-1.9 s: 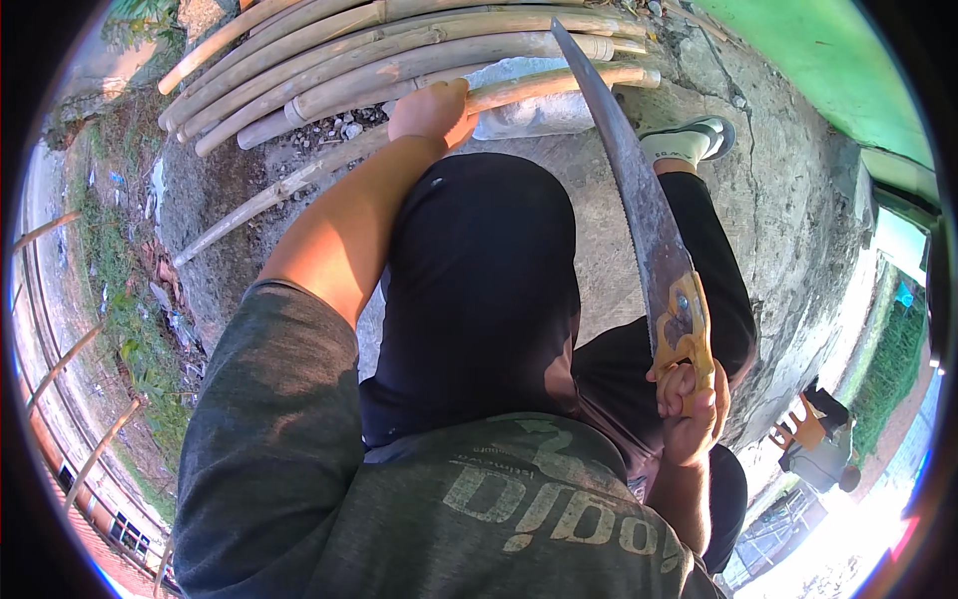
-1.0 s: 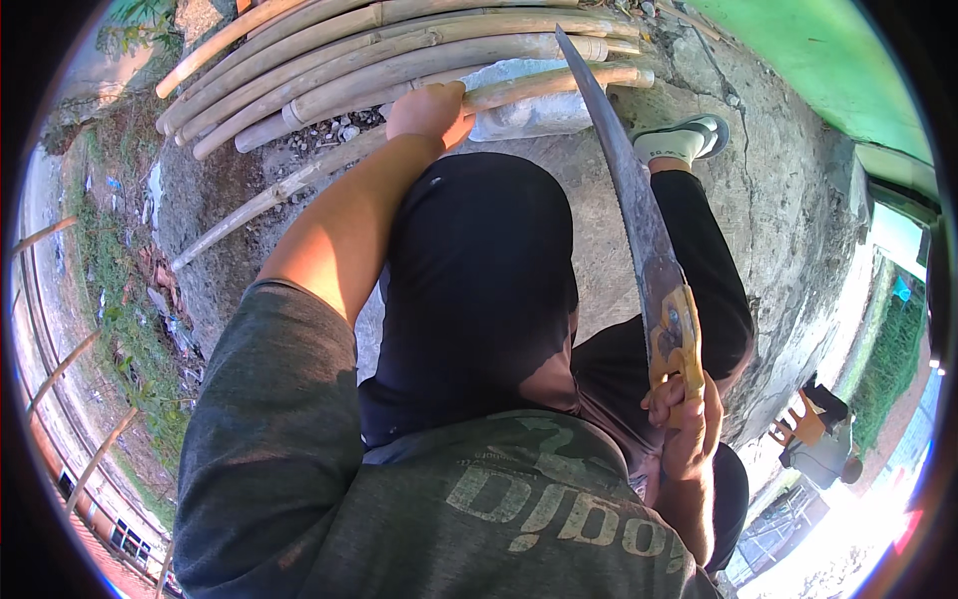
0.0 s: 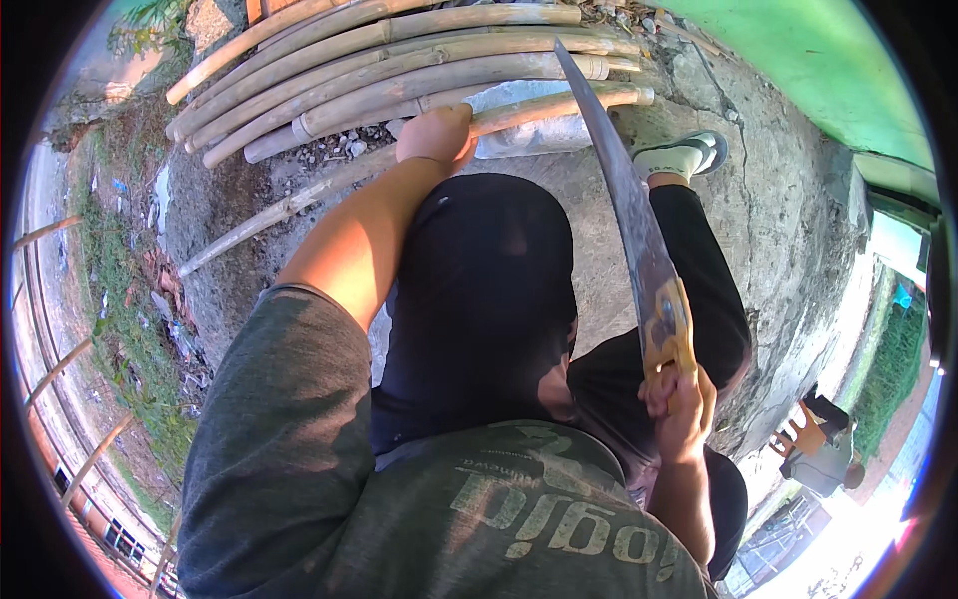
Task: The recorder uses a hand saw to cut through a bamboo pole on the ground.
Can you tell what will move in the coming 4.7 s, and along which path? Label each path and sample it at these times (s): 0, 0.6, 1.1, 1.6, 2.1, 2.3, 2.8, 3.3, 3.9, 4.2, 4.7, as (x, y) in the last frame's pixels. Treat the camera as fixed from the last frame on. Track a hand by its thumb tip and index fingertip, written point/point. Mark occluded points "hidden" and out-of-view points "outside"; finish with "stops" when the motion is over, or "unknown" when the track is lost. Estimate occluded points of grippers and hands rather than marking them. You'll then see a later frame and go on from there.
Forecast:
hand saw with yellow handle: (641, 234) (638, 242) (635, 240) (634, 236) (626, 228) (621, 172) (612, 179) (614, 189) (666, 164) (644, 176) (634, 188)
right hand: (696, 350)/(663, 376) (684, 385)/(655, 400) (682, 375)/(644, 384) (678, 366)/(641, 376) (673, 352)/(642, 367) (665, 269)/(640, 300) (647, 294)/(624, 319) (647, 303)/(626, 327) (714, 290)/(676, 302) (699, 309)/(662, 321) (690, 318)/(658, 335)

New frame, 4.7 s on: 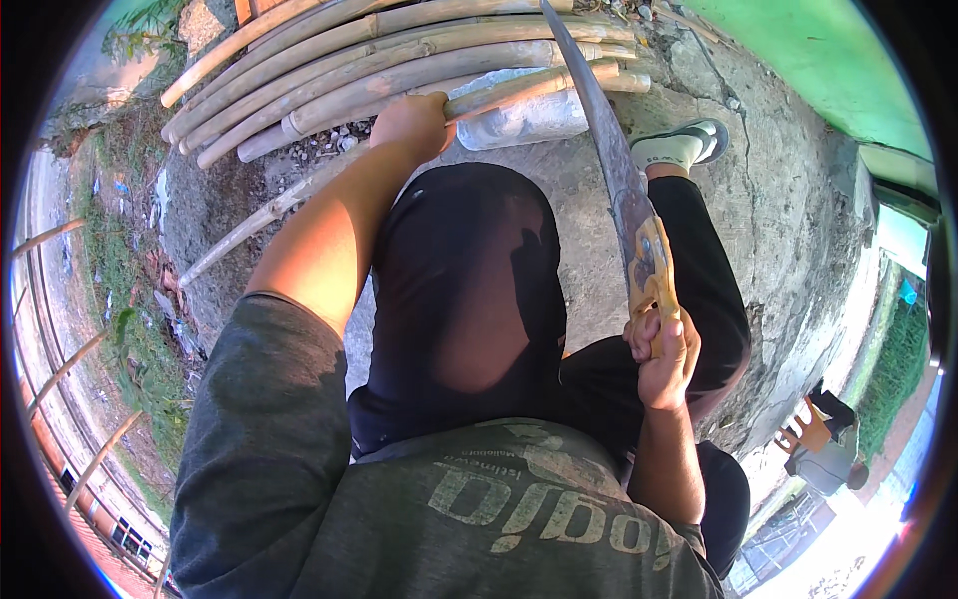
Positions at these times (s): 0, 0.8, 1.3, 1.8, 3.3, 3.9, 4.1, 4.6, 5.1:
hand saw with yellow handle: (621, 177) (615, 186) (621, 192) (632, 193) (604, 164) (588, 149) (587, 181) (598, 186) (606, 181)
right hand: (682, 314)/(650, 332) (693, 343)/(656, 349) (698, 345)/(660, 352) (708, 364)/(667, 363) (648, 296)/(636, 302) (620, 262)/(617, 278) (608, 337)/(613, 337) (638, 339)/(629, 342) (647, 315)/(648, 322)

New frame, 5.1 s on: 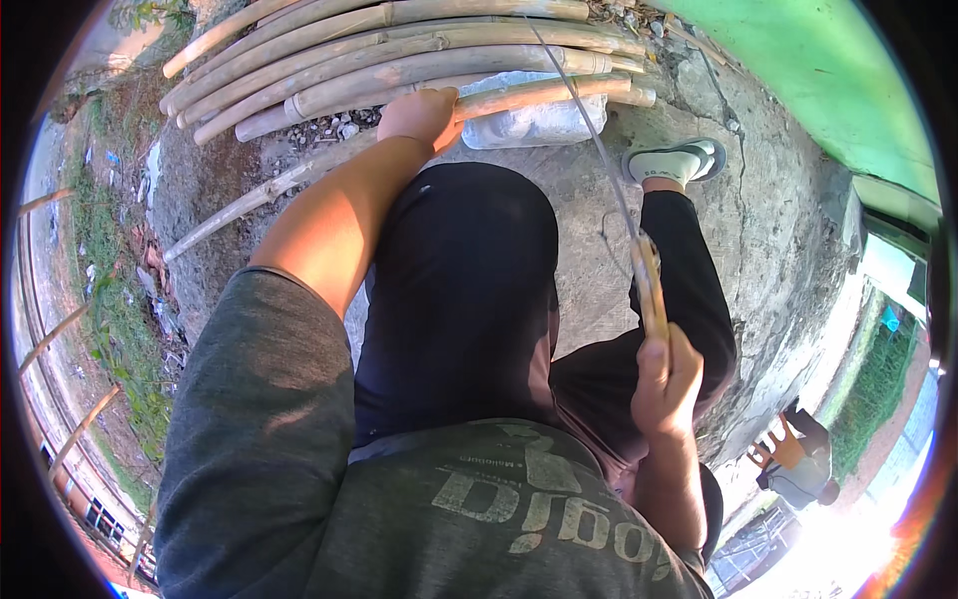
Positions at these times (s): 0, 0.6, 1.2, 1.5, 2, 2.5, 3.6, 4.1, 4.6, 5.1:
hand saw with yellow handle: (618, 195) (605, 182) (602, 126) (599, 183) (592, 179) (596, 171) (595, 124) (601, 128) (606, 140) (602, 165)
right hand: (646, 328)/(645, 334) (615, 317)/(620, 313) (635, 220)/(621, 246) (616, 326)/(612, 333) (607, 315)/(597, 311) (617, 294)/(607, 311) (624, 230)/(608, 251) (635, 232)/(616, 258) (635, 249)/(614, 271) (640, 284)/(615, 305)

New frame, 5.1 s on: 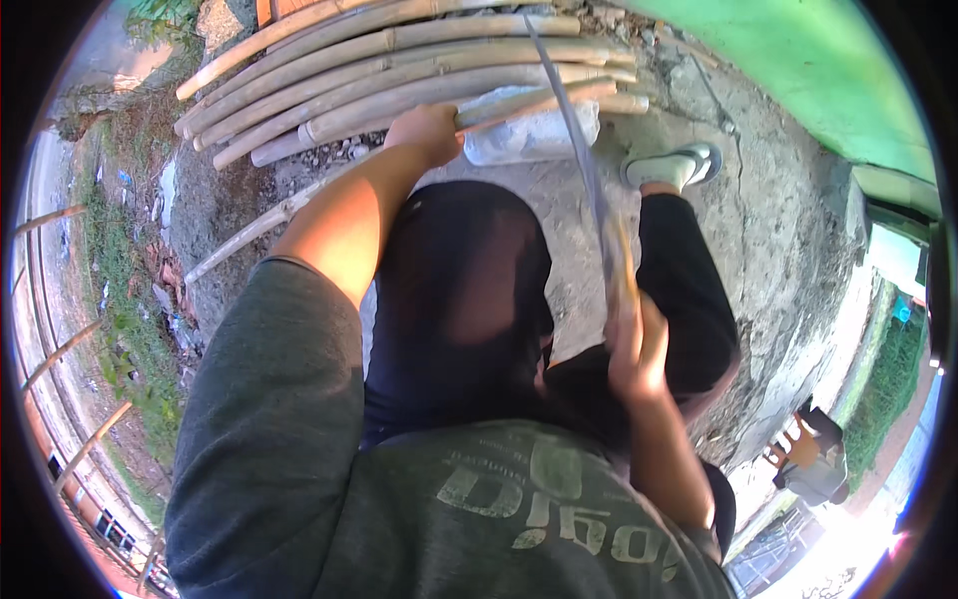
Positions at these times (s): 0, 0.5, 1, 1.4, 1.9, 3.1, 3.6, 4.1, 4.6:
hand saw with yellow handle: (590, 177) (600, 200) (593, 195) (589, 124) (593, 141) (575, 147) (581, 141) (587, 131) (578, 118)
left hand: (459, 133)/(449, 125) (454, 134)/(443, 126) (455, 138)/(446, 124) (462, 139)/(452, 128) (461, 142)/(449, 133) (480, 138)/(456, 130) (475, 141)/(452, 131) (481, 136)/(457, 125) (470, 134)/(460, 124)
right hand: (632, 285)/(610, 307) (651, 319)/(619, 333) (631, 300)/(616, 323) (652, 191)/(639, 235) (655, 217)/(629, 252) (591, 238)/(592, 264) (609, 220)/(600, 253) (640, 200)/(619, 247) (626, 187)/(607, 229)

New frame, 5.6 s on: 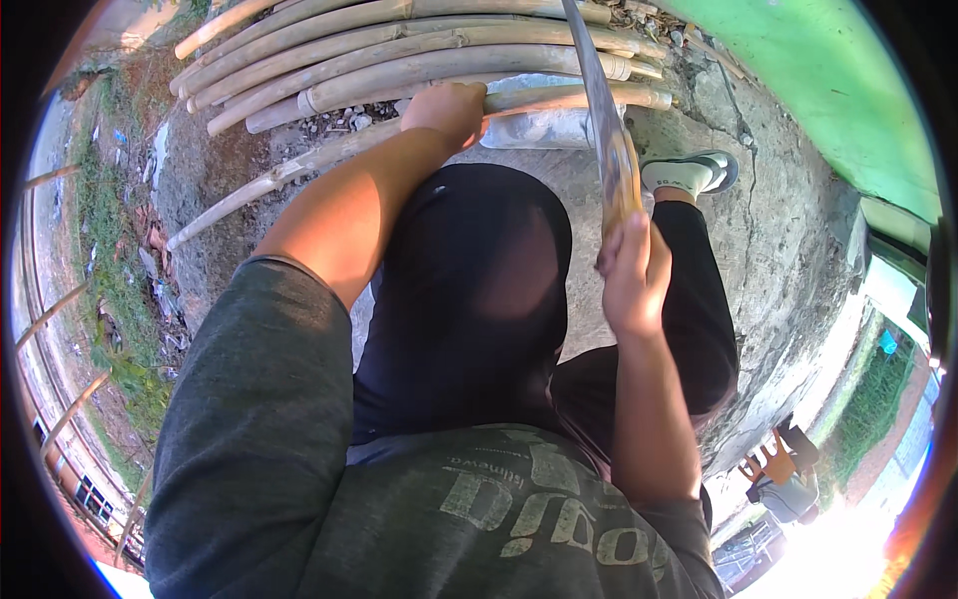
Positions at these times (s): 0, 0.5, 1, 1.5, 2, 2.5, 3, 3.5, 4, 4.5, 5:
hand saw with yellow handle: (605, 120) (608, 122) (604, 116) (607, 116) (597, 117) (681, 173) (638, 174) (625, 182) (619, 182) (619, 189) (617, 191)
right hand: (641, 223)/(613, 261) (635, 223)/(608, 258) (630, 217)/(609, 250) (629, 219)/(605, 254) (625, 212)/(603, 245) (721, 300)/(669, 303) (695, 311)/(650, 323) (685, 323)/(644, 340) (663, 304)/(628, 331) (653, 324)/(620, 341) (655, 321)/(623, 345)

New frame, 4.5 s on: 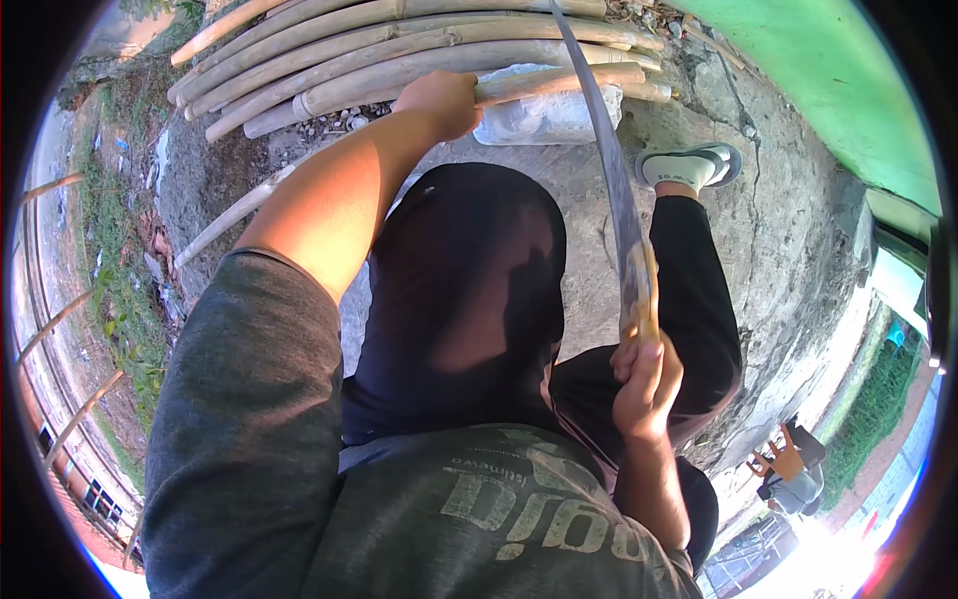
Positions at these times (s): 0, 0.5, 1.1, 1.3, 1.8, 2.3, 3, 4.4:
hand saw with yellow handle: (618, 186) (617, 188) (598, 141) (612, 136) (618, 151) (614, 162) (610, 145) (616, 191)
left hand: (468, 109)/(465, 98) (467, 113)/(463, 102) (488, 109)/(467, 92) (484, 110)/(464, 98) (484, 105)/(464, 98) (481, 105)/(465, 96) (475, 106)/(464, 97) (469, 104)/(461, 94)
right hand: (654, 323)/(621, 341) (656, 321)/(624, 345) (622, 228)/(604, 264) (657, 234)/(623, 261) (674, 273)/(636, 300) (664, 290)/(630, 318) (650, 253)/(621, 286) (653, 329)/(613, 343)

